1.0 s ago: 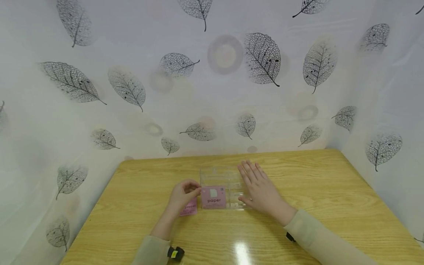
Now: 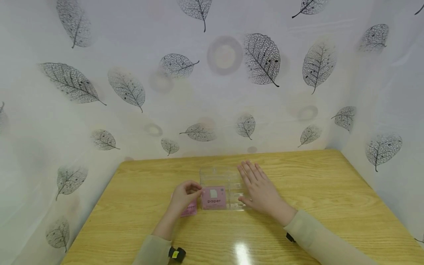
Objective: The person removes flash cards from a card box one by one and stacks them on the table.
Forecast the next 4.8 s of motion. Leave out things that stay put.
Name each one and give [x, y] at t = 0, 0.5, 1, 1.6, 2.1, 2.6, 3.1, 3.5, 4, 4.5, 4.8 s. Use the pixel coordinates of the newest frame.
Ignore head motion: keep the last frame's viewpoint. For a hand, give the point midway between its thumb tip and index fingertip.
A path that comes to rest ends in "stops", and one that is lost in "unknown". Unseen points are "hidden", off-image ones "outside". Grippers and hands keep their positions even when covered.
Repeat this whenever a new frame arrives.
pink "paper" flash card: [214, 198] [214, 198] [214, 197] [214, 198] [213, 197] [213, 196] [212, 194] [212, 193] [210, 192] [210, 191] [209, 189]
left hand: [202, 191] [201, 191] [201, 191] [201, 191] [202, 191] [201, 188] [200, 187] [200, 186] [199, 185] stops

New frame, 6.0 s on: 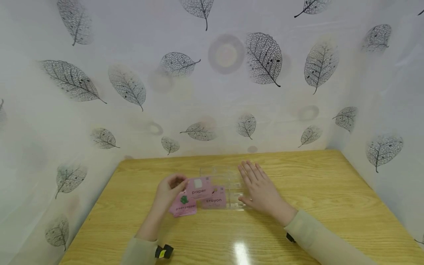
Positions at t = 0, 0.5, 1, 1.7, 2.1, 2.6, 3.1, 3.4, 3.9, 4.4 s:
pink "paper" flash card: [199, 188] [193, 191] [191, 195] [188, 200] [185, 200] [184, 201] [182, 200] [181, 200] [181, 200] [181, 206]
left hand: [187, 182] [181, 183] [178, 187] [174, 192] [172, 193] stops

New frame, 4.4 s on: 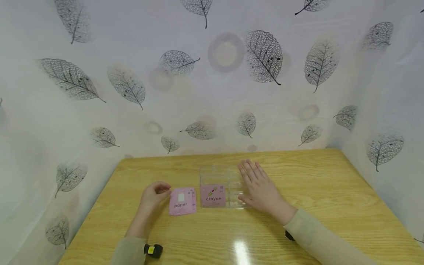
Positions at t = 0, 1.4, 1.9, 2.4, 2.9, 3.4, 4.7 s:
left hand: [169, 191] [176, 187] [183, 186] [190, 186] [194, 186] [197, 187] [202, 189]

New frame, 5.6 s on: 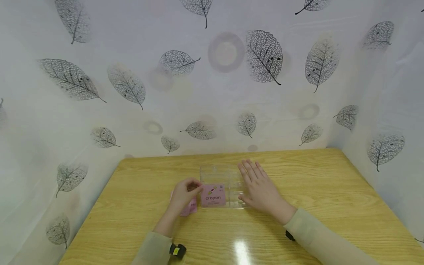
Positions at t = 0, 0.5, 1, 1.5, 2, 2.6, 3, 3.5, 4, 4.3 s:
pink "crayon" flash card: [213, 195] [213, 194] [213, 194] [212, 193] [212, 192] [212, 191] [211, 190] [207, 190] [204, 191] [201, 191]
left hand: [202, 188] [201, 187] [201, 186] [200, 187] [200, 186] [199, 185] [198, 184] [196, 183] [192, 184] [189, 184]

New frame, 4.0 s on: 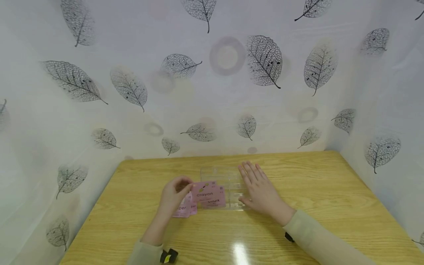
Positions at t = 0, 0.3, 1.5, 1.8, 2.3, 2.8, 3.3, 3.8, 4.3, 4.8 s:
pink "crayon" flash card: [205, 192] [202, 193] [192, 194] [188, 194] [185, 195] [183, 198] [183, 199] [183, 199] [183, 200] [185, 202]
left hand: [192, 185] [190, 186] [179, 187] [176, 187] [172, 188] [171, 190] stops

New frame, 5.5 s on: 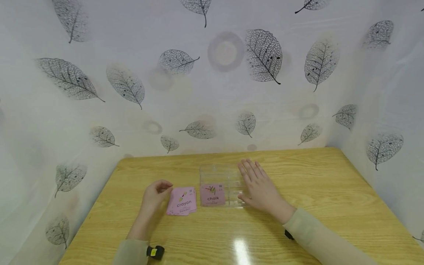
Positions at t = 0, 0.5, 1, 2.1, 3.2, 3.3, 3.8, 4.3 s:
left hand: [171, 188] [173, 188] [176, 188] [185, 187] [194, 186] stops

